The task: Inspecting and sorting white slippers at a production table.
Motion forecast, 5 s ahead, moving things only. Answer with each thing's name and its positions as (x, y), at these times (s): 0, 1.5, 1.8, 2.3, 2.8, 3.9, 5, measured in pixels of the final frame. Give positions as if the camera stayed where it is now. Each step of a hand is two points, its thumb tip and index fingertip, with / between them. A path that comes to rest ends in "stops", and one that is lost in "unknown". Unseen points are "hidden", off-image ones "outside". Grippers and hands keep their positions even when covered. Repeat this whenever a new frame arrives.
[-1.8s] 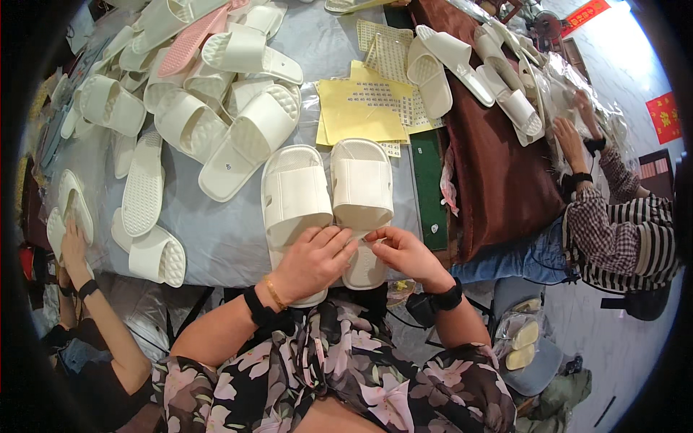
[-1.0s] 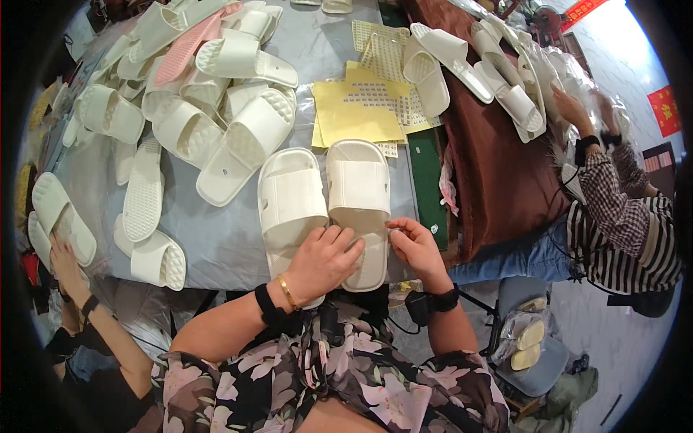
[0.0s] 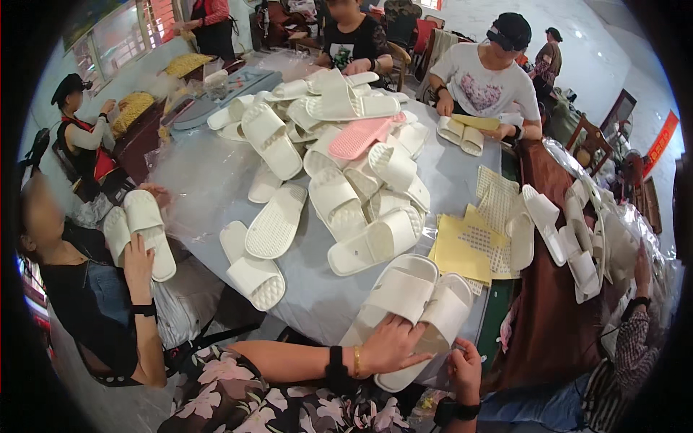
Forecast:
white slipper with notched strap (left foot): (392, 309) (279, 164) stops
white slipper with notched strap (right foot): (431, 328) (317, 161) stops
white textured slipper (left foot): (544, 223) (544, 223) (544, 223) (554, 231) (440, 315) (393, 319) (395, 309)
white textured slipper (right foot): (521, 234) (521, 234) (520, 241) (552, 225) (460, 320) (445, 322) (438, 325)
left hand: (428, 352)/(421, 319) (303, 206)/(301, 176) (321, 282)/(328, 252) (355, 327)/(365, 301) (400, 343)/(416, 309) (382, 316)/(378, 289) (407, 358)/(426, 344)
right hand: (453, 350)/(454, 340) (539, 274)/(541, 271) (517, 255)/(522, 257) (569, 274)/(561, 269) (462, 376)/(459, 361) (421, 365)/(460, 344) (419, 363)/(441, 343)

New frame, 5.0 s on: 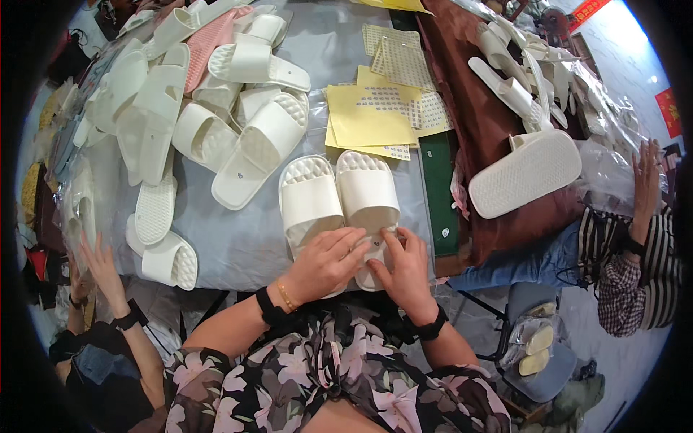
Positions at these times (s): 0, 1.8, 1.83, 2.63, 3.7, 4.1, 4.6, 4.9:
right hand: (372, 264)/(387, 232) (386, 245)/(387, 238) (389, 242)/(389, 235) (399, 142)/(396, 138) (430, 132)/(430, 130) stops

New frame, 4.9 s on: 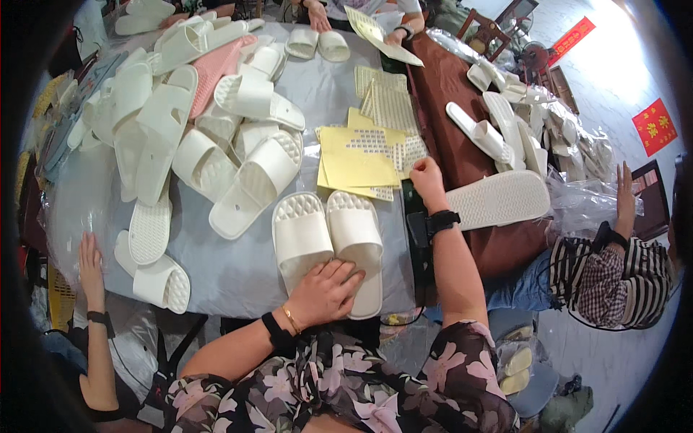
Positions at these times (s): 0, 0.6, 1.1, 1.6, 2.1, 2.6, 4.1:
white textured slipper (left foot): (304, 249) (304, 249) (304, 249) (304, 249) (304, 249) (305, 251) (139, 94)
white textured slipper (right foot): (356, 252) (356, 252) (356, 252) (356, 252) (356, 252) (356, 252) (177, 105)
left hand: (350, 298)/(362, 274) (349, 298)/(354, 280) (349, 297)/(351, 282) (348, 298)/(358, 281) (348, 296)/(360, 277) (348, 285)/(345, 258) (176, 113)/(161, 126)
right hand: (413, 171)/(414, 168) (367, 287)/(368, 282) (367, 283)/(365, 278) (368, 281)/(366, 274) (379, 271)/(373, 263) (382, 267)/(376, 262) (400, 262)/(394, 257)

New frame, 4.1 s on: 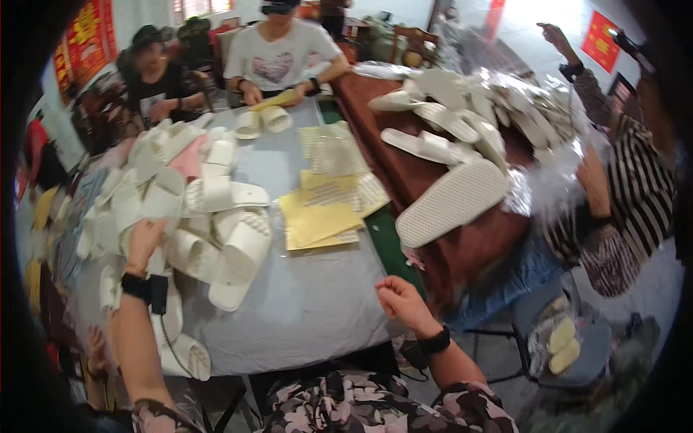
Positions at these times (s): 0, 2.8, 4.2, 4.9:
white textured slipper (left foot): (128, 208) (134, 243) stops
white textured slipper (right foot): (160, 211) (159, 233) stops
large white slipper (left foot): (452, 202) (464, 229) (312, 291) (292, 315)
large white slipper (right foot): hidden (422, 229) (346, 259) (357, 298)
right hand: (382, 290)/(377, 288) (490, 225)/(478, 204) (358, 316)/(362, 278) (374, 309)/(366, 295)

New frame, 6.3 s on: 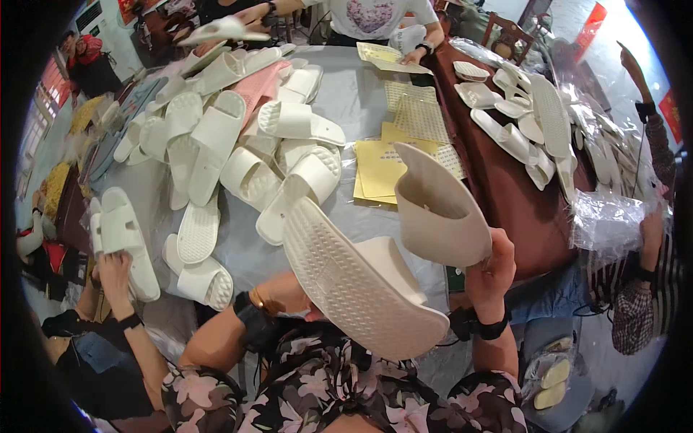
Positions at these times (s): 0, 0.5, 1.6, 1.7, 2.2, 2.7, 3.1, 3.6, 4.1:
large white slipper (left foot): (363, 281) (389, 261) (346, 248) (346, 256) (344, 254) (349, 249) (349, 245) (348, 238) (348, 238)
large white slipper (right foot): (439, 211) (463, 199) (431, 227) (421, 239) (403, 260) (408, 253) (403, 252) stops
left hand: (335, 283)/(342, 298) (379, 292)/(357, 237) (329, 267)/(340, 252) (328, 274)/(339, 259) (337, 276)/(332, 267) (342, 280)/(334, 247) (374, 303)/(381, 284) (399, 301)/(409, 285) (398, 301)/(407, 285)
right hand: (470, 246)/(481, 231) (478, 249)/(496, 223) (451, 243)/(452, 230) (441, 252)/(440, 239) (419, 264)/(423, 250) (425, 257)/(428, 244) (420, 257)/(430, 238) (415, 293)/(420, 284) (414, 290)/(420, 286)

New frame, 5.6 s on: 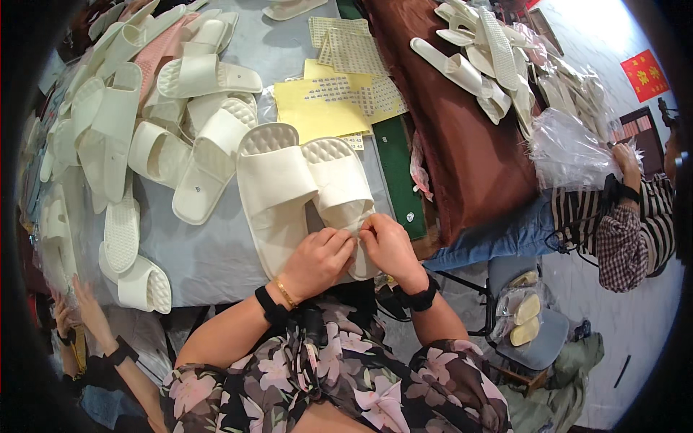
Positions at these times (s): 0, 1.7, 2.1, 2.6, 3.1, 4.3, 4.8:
left hand: (348, 260)/(354, 241) (351, 262)/(362, 237) (351, 260)/(362, 236) (355, 257)/(363, 234) stops
right hand: (365, 231)/(367, 230) (373, 133)/(372, 129) (378, 115)/(376, 113) (369, 108)/(368, 106) stops

